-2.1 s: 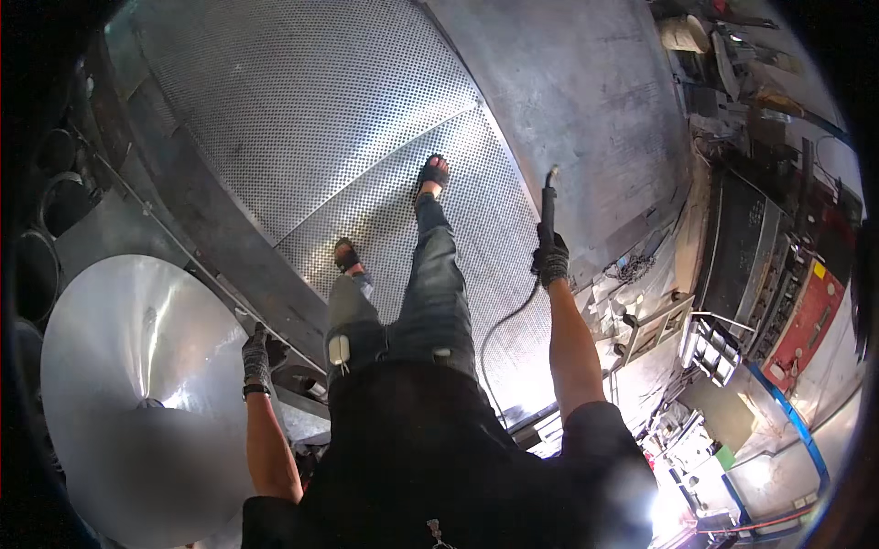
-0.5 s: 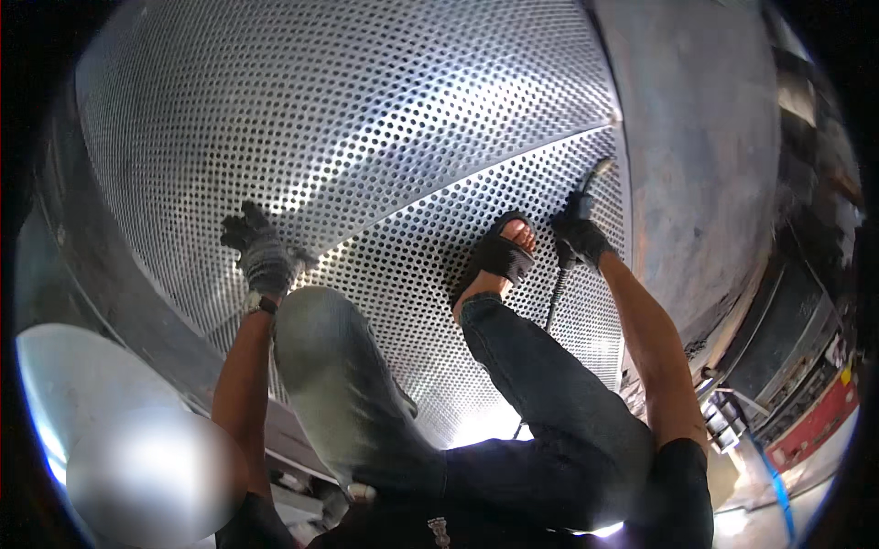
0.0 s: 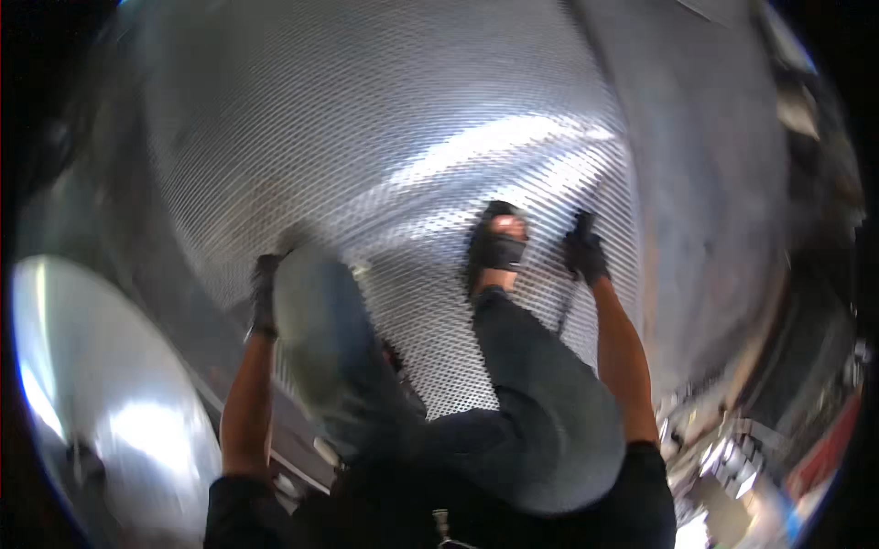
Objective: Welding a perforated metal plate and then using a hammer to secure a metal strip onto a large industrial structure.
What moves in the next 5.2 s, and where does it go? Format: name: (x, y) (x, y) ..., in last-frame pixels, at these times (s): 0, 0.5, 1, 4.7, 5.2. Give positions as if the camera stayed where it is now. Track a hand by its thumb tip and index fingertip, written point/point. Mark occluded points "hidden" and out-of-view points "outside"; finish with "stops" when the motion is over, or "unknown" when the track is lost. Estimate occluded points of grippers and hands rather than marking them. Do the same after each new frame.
black welding torch: (584, 226) (582, 242) (566, 235) (525, 268) (525, 268)
perforated metal sheet: (378, 110) (378, 110) (378, 110) (284, 135) (283, 130)
left hand: (287, 295)/(278, 273) (280, 271)/(273, 261) (251, 287)/(248, 279) (260, 273)/(252, 266) (252, 279)/(252, 266)
right hand: (544, 240)/(554, 225) (570, 247)/(579, 232) (539, 247)/(562, 249) (318, 226)/(320, 221) (334, 218)/(332, 228)

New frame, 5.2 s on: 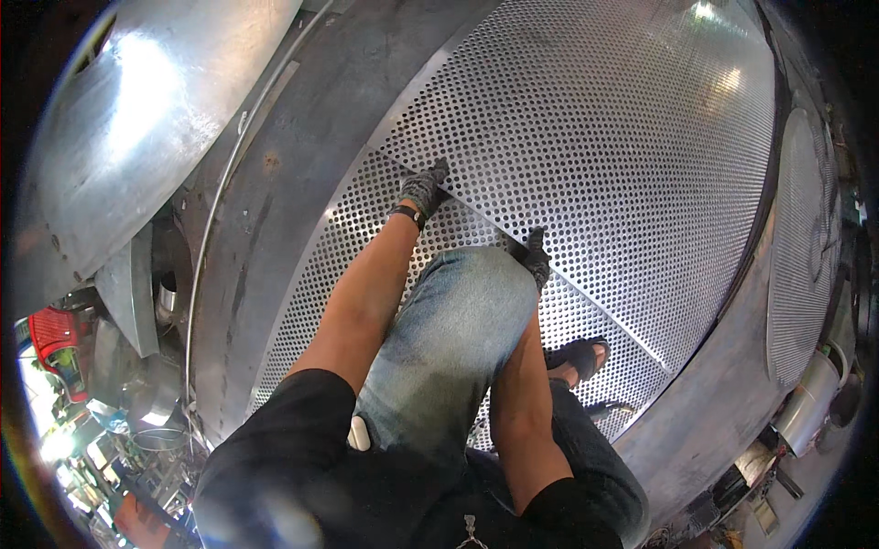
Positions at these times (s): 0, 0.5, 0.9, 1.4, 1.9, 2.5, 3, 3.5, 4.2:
black welding torch: (604, 409) (604, 409) (604, 409) (604, 409) (604, 409) (604, 409) (589, 415) (646, 447) (625, 371)
perforated metal sheet: (597, 151) (631, 169) (584, 193) stops
left hand: (439, 166)/(445, 159) (510, 170)/(489, 173) (505, 134)/(499, 96) (495, 127)/(491, 87) (497, 137)/(505, 102) (453, 138)/(467, 110) (518, 137)/(506, 95) (515, 139)/(506, 93) (489, 128)/(490, 94)
right hand: (541, 228)/(523, 227) (569, 250)/(556, 248) (494, 243)/(514, 230) (502, 238)/(511, 249) (584, 223)/(610, 224) (639, 304)/(650, 297) (592, 406)/(592, 403) (651, 442)/(651, 439) (612, 373)/(608, 373)

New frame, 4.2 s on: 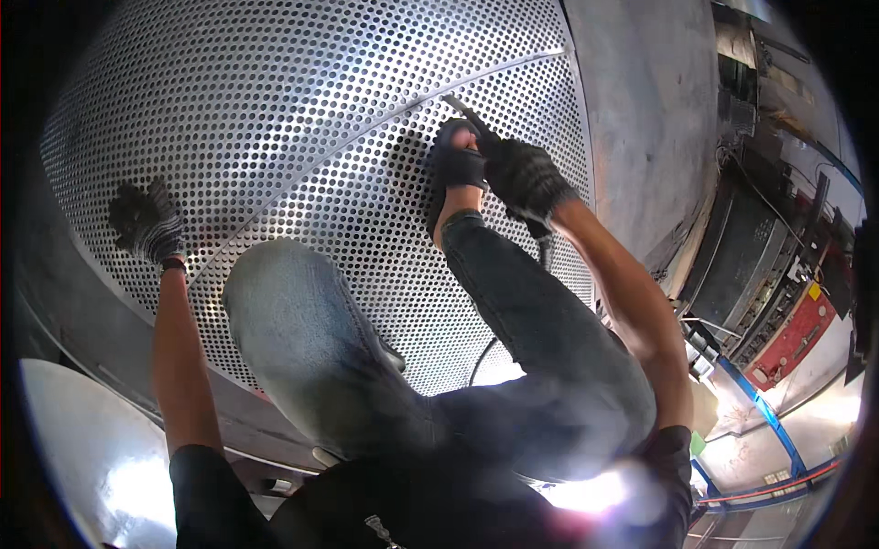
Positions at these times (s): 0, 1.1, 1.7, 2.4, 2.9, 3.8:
black welding torch: (494, 145) (476, 134) (479, 131) (490, 119) (601, 220) (506, 184)
left hand: (158, 191)/(124, 192) (160, 184)/(124, 183) (162, 179)/(125, 180) (145, 205)/(120, 192) (153, 182)/(118, 183) (201, 213)/(140, 172)
right hand: (487, 159)/(487, 157) (450, 147)/(440, 110) (450, 147)/(443, 116) (470, 141)/(470, 131) (571, 215)/(579, 211) (506, 158)/(513, 154)

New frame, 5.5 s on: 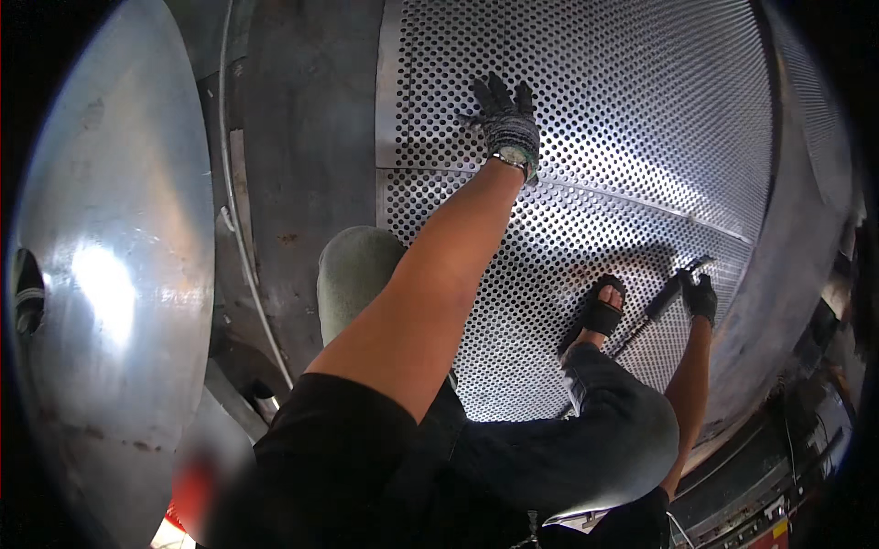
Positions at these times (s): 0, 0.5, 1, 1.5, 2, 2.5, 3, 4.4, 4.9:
black welding torch: (669, 292) (669, 292) (669, 292) (669, 292) (669, 292) (669, 292) (692, 293) (444, 208) (413, 216)
perforated metal sheet: (597, 96) (597, 96) (618, 76) (638, 68) (621, 57) (550, 121) stops
left hand: (537, 163)/(517, 83) (413, 74)/(386, 68) (474, 141)/(486, 150) (492, 119)/(486, 115) (495, 128)/(483, 134) (538, 115)/(500, 81) (557, 106)/(519, 71) (539, 111)/(525, 75) (469, 95)/(451, 77)
right hand: (684, 273)/(696, 269) (545, 84)/(556, 48) (589, 167)/(560, 158) (610, 146)/(596, 133) (599, 149)/(577, 141) (663, 215)/(655, 215) (678, 299)/(703, 289) (488, 258)/(487, 250) (461, 244)/(458, 235)

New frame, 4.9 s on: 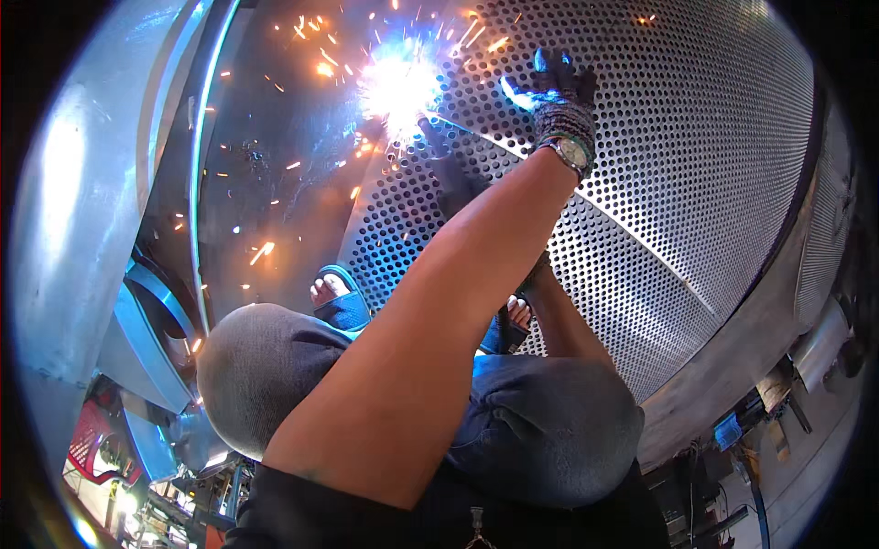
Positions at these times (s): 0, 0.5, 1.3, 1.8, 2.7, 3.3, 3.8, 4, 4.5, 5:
black welding torch: (450, 176) (504, 195) (490, 190) hidden hidden hidden hidden hidden (494, 200) (539, 195)
left hand: (556, 82)/(550, 56) (623, 141)/(627, 110) (616, 126)/(614, 101) (606, 142)/(617, 105) (626, 134)/(618, 94) (600, 80)/(588, 44) (576, 94)/(578, 67) (582, 79)/(569, 51) (614, 134)/(613, 113) (638, 142)/(633, 111)
right hand: (478, 228)/(472, 216) (515, 247)/(512, 235) (511, 240)/(504, 229) unknown

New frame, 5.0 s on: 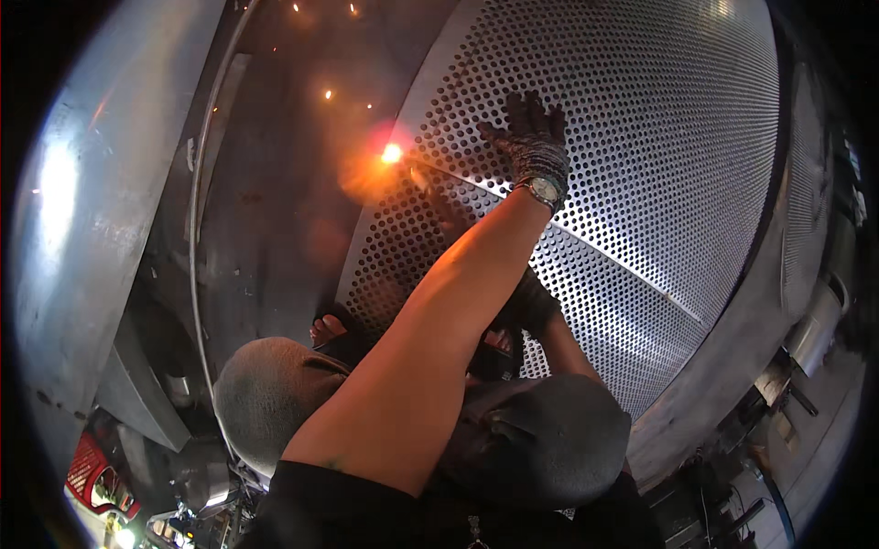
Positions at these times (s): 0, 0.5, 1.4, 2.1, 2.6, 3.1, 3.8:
black welding torch: (453, 220) (611, 369) (609, 367) (642, 346) (642, 346) (622, 350) (603, 353)
left hand: (558, 139)/(548, 110) (548, 147)/(544, 110) (529, 208)/(513, 121) (555, 209)/(578, 134) (509, 183)/(565, 130) (504, 183)/(555, 129) (516, 190)/(569, 138)
right hand: (476, 294)/(473, 256) (597, 379)/(602, 366) (625, 344)/(641, 341) (609, 179)/(633, 170) (610, 169)/(635, 160) (647, 236)/(668, 232) (585, 367)/(592, 365)

